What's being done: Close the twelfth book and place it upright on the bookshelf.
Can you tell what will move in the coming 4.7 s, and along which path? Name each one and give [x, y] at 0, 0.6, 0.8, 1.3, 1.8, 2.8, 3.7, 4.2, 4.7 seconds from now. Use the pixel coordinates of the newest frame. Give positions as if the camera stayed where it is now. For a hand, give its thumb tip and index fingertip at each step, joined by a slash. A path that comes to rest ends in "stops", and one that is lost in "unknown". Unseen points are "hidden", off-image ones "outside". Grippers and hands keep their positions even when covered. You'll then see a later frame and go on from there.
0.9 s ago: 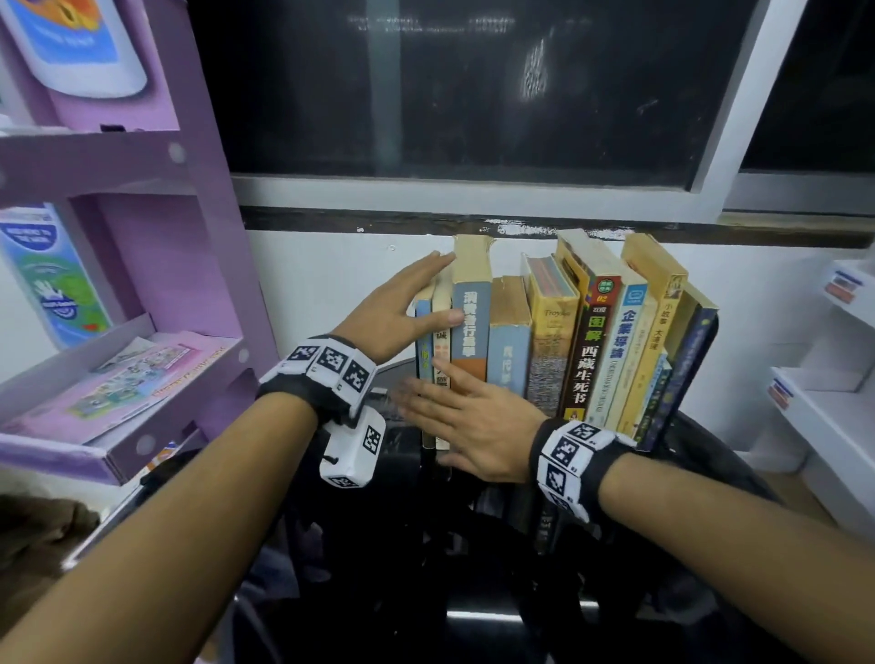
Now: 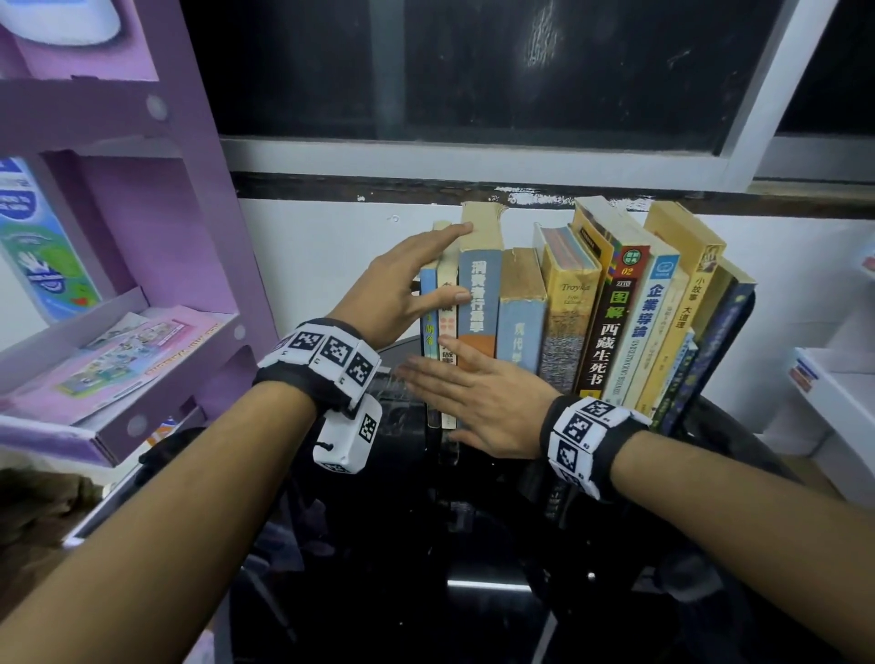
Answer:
left hand: [466, 286]/[465, 223] [491, 306]/[492, 232] [489, 314]/[495, 234] [512, 298]/[508, 228] [549, 309]/[575, 254] [655, 267]/[650, 199] [667, 275]/[664, 247] [712, 274]/[722, 215] [697, 274]/[723, 220]
right hand: [445, 433]/[411, 374] [508, 435]/[473, 378] [505, 436]/[471, 377] [527, 441]/[490, 384] [551, 436]/[519, 377] [606, 428]/[572, 373] [607, 425]/[574, 371] [645, 428]/[608, 376] [641, 425]/[606, 374]

